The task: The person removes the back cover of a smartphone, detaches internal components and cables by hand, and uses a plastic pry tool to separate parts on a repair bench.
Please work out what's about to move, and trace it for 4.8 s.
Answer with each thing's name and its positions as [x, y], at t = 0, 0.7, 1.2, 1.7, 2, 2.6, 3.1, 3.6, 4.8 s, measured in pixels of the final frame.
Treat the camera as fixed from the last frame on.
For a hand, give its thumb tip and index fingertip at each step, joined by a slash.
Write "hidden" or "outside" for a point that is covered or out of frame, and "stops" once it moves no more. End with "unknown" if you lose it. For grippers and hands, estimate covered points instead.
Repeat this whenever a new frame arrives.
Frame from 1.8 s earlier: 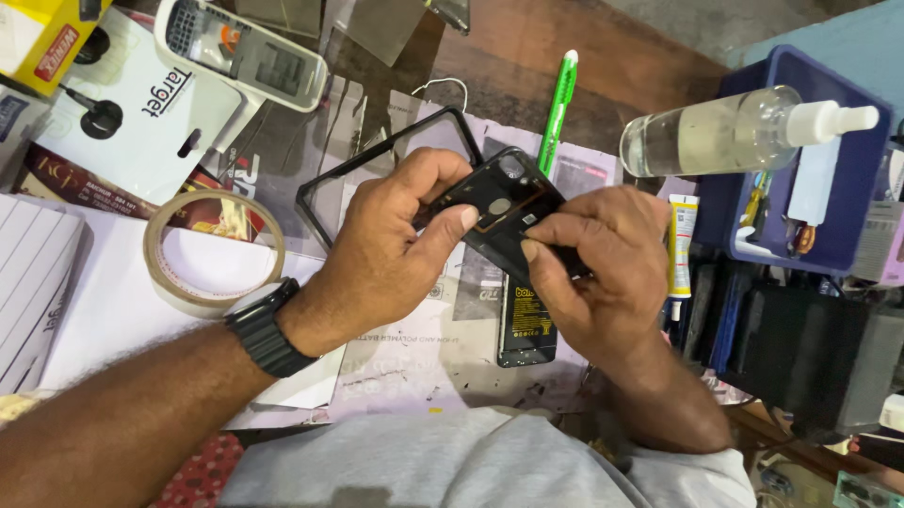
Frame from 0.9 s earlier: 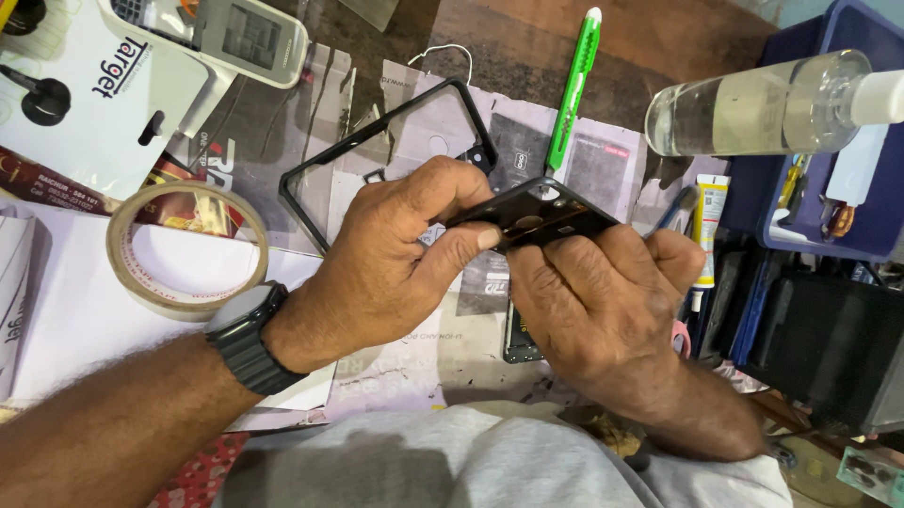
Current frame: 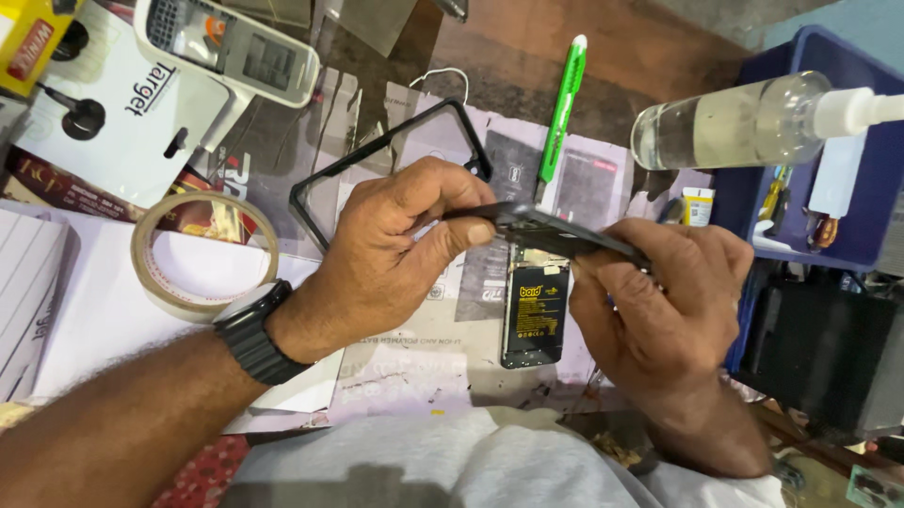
black smartphone back cover: [554, 234] [560, 227] [553, 227] [577, 216] [574, 211] [565, 207] [555, 207] [539, 202] [531, 202]
left hand: [490, 227]/[485, 207] [484, 231]/[502, 189] [470, 218]/[483, 185] [472, 220]/[468, 205] [475, 225]/[462, 201] [476, 234]/[471, 201] [478, 226]/[477, 217] [474, 229]/[471, 212] [470, 229]/[464, 207]
right hand: [575, 266]/[593, 256] [576, 259]/[593, 246] [576, 258]/[588, 249] [558, 257]/[556, 265] [520, 233]/[511, 217] [507, 228]/[497, 215] [508, 238]/[500, 225] [498, 240]/[488, 226] [493, 251]/[483, 229]

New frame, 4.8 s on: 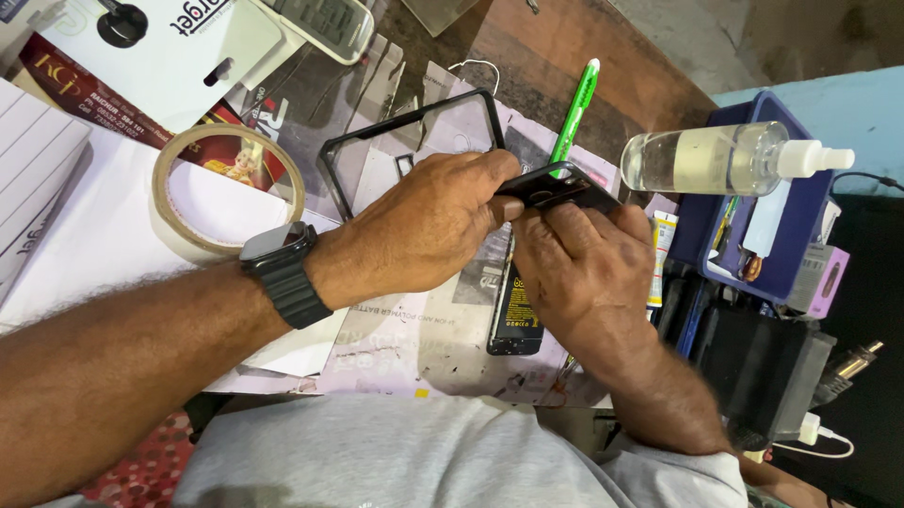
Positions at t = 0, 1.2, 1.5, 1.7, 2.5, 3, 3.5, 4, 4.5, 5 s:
black smartphone back cover: [568, 190] [601, 194] [596, 190] [589, 190] [589, 191] [605, 209] [610, 224] [621, 234] [605, 233] [598, 205]
left hand: [502, 209]/[502, 187] [529, 200]/[507, 197] [529, 201]/[509, 197] [528, 199]/[504, 195] [525, 197]/[502, 190] [531, 202]/[517, 200] [537, 219]/[536, 177] [515, 223]/[533, 230] [515, 233]/[523, 242] [522, 231]/[529, 243]
right hand: [520, 234]/[519, 209] [542, 221]/[540, 218] [537, 221]/[534, 221] [531, 221]/[531, 216] [535, 224]/[532, 218] [593, 259]/[646, 249] [673, 252]/[680, 237] [685, 268]/[701, 247] [665, 260]/[678, 250] [654, 209]/[663, 176]

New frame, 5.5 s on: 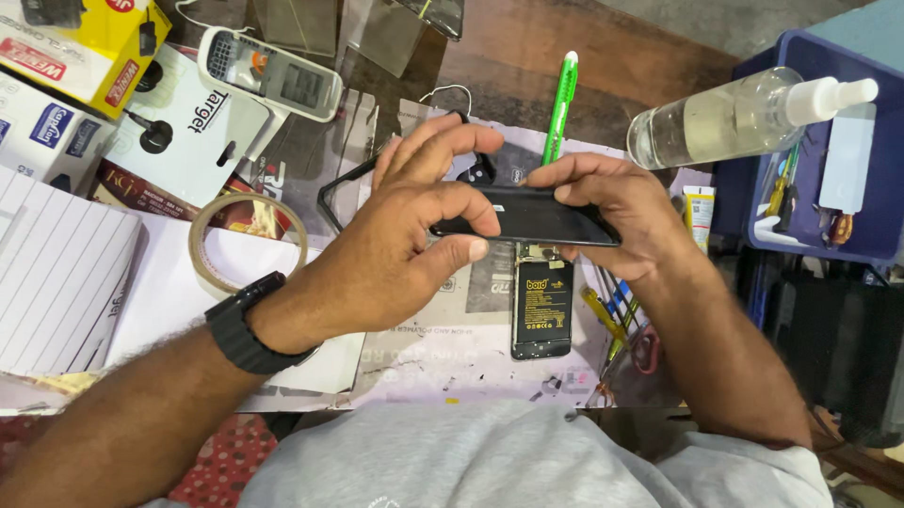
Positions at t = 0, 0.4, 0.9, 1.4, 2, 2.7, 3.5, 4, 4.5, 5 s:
black smartphone back cover: [523, 216] [521, 227] [520, 228] [522, 231] [512, 251] [511, 244] [507, 237] [506, 236] [513, 229] [557, 208]
left hand: [475, 255]/[481, 241] [474, 246]/[484, 240] [467, 254]/[477, 248] [453, 269]/[467, 259] [461, 267]/[465, 260] [454, 281]/[455, 268] [449, 267]/[460, 255] [452, 270]/[457, 259] [447, 261]/[456, 253] [477, 227]/[486, 233]
right hand: [568, 190]/[540, 183] [565, 209]/[536, 208] [563, 207]/[538, 206] [565, 203]/[541, 204] [575, 292]/[519, 239] [557, 277]/[520, 237] [555, 268]/[518, 229] [552, 265]/[517, 230] [553, 271]/[525, 221] [565, 249]/[600, 227]

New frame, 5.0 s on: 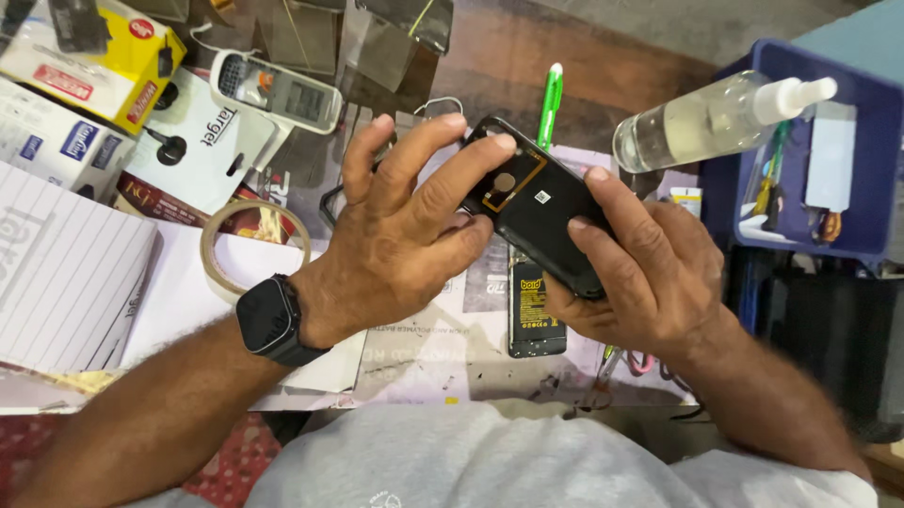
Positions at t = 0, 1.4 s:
black smartphone back cover: [544, 206] [547, 227]
left hand: [469, 226]/[477, 232] [485, 211]/[489, 177]
right hand: [554, 246]/[584, 222] [558, 266]/[588, 254]

